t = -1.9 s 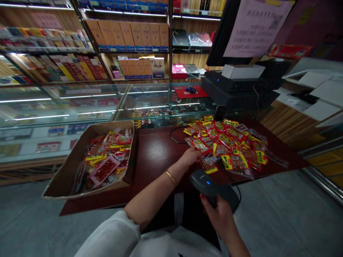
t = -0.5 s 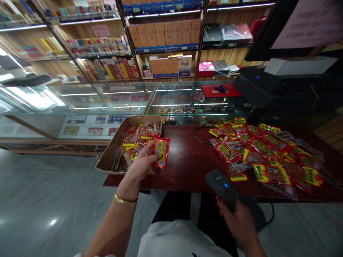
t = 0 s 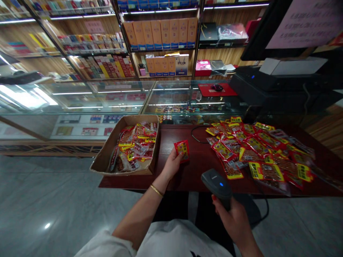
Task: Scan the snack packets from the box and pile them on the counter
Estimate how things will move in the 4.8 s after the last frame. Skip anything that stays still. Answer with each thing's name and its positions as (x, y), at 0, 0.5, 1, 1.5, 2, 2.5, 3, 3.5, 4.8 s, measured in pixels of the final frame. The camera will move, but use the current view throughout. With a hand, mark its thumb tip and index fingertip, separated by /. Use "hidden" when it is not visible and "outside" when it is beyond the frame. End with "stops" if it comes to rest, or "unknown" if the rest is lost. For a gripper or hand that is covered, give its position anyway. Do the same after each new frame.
black handheld barcode scanner: (218, 186) (215, 186) (217, 185) (229, 189) (231, 190) (217, 186) (214, 188) (220, 188) (219, 188)
red square snack packet: (182, 150) (184, 153) (185, 152) (253, 144) (250, 149) stops
narrow clear snack stick packet: hidden hidden hidden hidden hidden hidden (139, 139) (181, 158) (184, 161)
left hand: (185, 152)/(183, 148) (186, 153)/(185, 150) (187, 152)/(186, 148) (256, 153)/(263, 148) (244, 136)/(249, 132) (143, 148)/(146, 139) (140, 142)/(143, 140) (180, 162)/(184, 155) (184, 168)/(190, 157)
right hand: (215, 197)/(213, 196) (212, 196)/(210, 194) (215, 194)/(212, 190) (227, 198)/(223, 192) (229, 199)/(224, 192) (214, 198)/(213, 197) (210, 198)/(209, 198) (216, 200)/(215, 197) (215, 199)/(213, 195)

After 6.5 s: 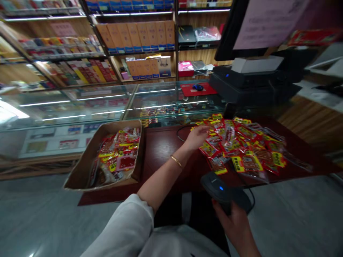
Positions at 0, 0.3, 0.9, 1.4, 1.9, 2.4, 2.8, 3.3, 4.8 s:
black handheld barcode scanner: (218, 190) (207, 186) (205, 188) (207, 188) (202, 189) (202, 188) (204, 186) (217, 188) (205, 188)
red square snack packet: (126, 163) (126, 164) (126, 166) (168, 156) (169, 157) (168, 157) (174, 156) (232, 131) hidden
left hand: (209, 134)/(211, 127) (132, 154)/(136, 147) (123, 164)/(125, 164) (168, 158)/(170, 157) (170, 161)/(168, 155) (169, 160)/(168, 153) (173, 157)/(174, 153) (235, 128)/(233, 126) (105, 154)/(107, 151)
right hand: (215, 201)/(213, 197) (204, 199)/(205, 198) (201, 202)/(202, 199) (202, 201)/(203, 199) (198, 201)/(198, 198) (199, 199)/(199, 197) (202, 196)/(200, 194) (214, 197)/(211, 194) (201, 200)/(202, 199)

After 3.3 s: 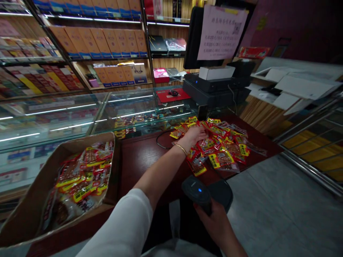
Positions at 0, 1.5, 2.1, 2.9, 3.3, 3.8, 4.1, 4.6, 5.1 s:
black handheld barcode scanner: (197, 192) (187, 195) (189, 197) (185, 189) stops
narrow clear snack stick packet: hidden (60, 187) (147, 173) (145, 176) (146, 175) stops
left hand: (206, 131)/(204, 129) (56, 189)/(61, 182) (147, 171)/(146, 170) (147, 178)/(143, 175) (146, 178)/(143, 174) (148, 178)/(144, 174) stops
right hand: (196, 203)/(193, 200) (184, 210)/(186, 208) (185, 211)/(188, 210) (181, 201)/(184, 208) (182, 200)/(184, 205) (181, 198)/(184, 205) (179, 199)/(182, 204) (178, 196)/(181, 203) (180, 200)/(184, 207)

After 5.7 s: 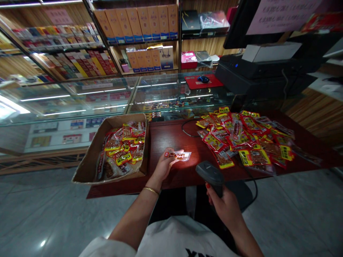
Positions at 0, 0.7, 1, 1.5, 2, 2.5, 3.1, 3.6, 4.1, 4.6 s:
black handheld barcode scanner: (211, 175) (213, 177) (216, 179) (214, 177) (236, 184) (240, 186) (209, 175) (212, 189) (215, 194) (214, 186)
narrow clear snack stick packet: (178, 155) (178, 155) (178, 154) (173, 152) (240, 139) (242, 121) stops
long yellow-ended snack packet: hidden hidden hidden hidden hidden hidden hidden (122, 135) (177, 157) (174, 152)
left hand: (177, 158)/(172, 153) (176, 158)/(172, 153) (177, 157)/(173, 152) (173, 151)/(176, 147) (244, 142)/(246, 135) (240, 122)/(239, 116) (121, 143)/(126, 132) (123, 138)/(123, 135) (172, 163)/(172, 156) (172, 163)/(177, 157)
right hand: (207, 186)/(208, 191) (209, 188)/(211, 196) (211, 191)/(213, 199) (213, 187)/(212, 190) (232, 192)/(228, 194) (238, 194)/(234, 198) (205, 189)/(206, 192) (207, 203)/(208, 202) (211, 208)/(213, 211) (209, 200)/(209, 206)

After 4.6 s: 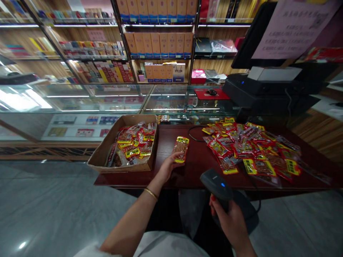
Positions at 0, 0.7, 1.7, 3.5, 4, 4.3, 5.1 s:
black handheld barcode scanner: (218, 186) (209, 192) (209, 193) (220, 194) (219, 195) (211, 191) (212, 194)
long yellow-ended snack packet: (181, 150) (192, 177) (191, 162) (210, 133) (208, 133) stops
left hand: (178, 159)/(183, 156) (184, 160)/(185, 159) (183, 161)/(182, 157) (205, 136)/(203, 131) (183, 148)/(188, 142) (135, 156)/(138, 148) (138, 140)/(139, 145)
right hand: (211, 197)/(212, 205) (204, 202)/(204, 203) (204, 203)/(204, 200) (216, 201)/(212, 199) (213, 205)/(213, 207) (205, 203)/(206, 204) (206, 206)/(206, 209)

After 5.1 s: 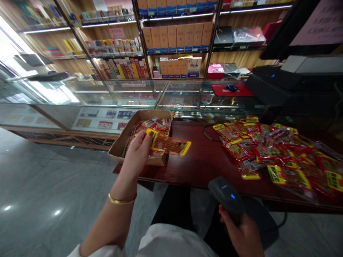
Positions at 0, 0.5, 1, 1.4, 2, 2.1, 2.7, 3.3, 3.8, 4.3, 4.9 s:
black handheld barcode scanner: (228, 196) (231, 198) (225, 197) (221, 189) (217, 187) (217, 187) (223, 190) (236, 200) (223, 196) (223, 195) (230, 192)
long yellow-ended snack packet: (169, 143) (192, 160) (189, 163) (193, 167) (191, 170) (191, 170) (193, 165) (244, 142) stops
long yellow-ended snack packet: hidden hidden hidden hidden hidden hidden hidden hidden hidden (140, 135) (197, 152)
left hand: (154, 134)/(155, 138) (184, 158)/(182, 169) (184, 170)/(187, 161) (188, 169)/(191, 156) (188, 172)/(185, 150) (188, 172)/(185, 150) (191, 164)/(187, 150) (239, 149)/(241, 138) (140, 136)/(142, 129) (144, 140)/(142, 137) (193, 153)/(195, 153)
right hand: (221, 207)/(220, 211) (224, 209)/(223, 211) (220, 207)/(218, 209) (217, 200)/(215, 196) (213, 196)/(212, 193) (214, 197)/(213, 193) (219, 199)/(216, 196) (231, 212)/(230, 210) (217, 208)/(218, 209) (218, 208)/(218, 208) (223, 201)/(222, 204)

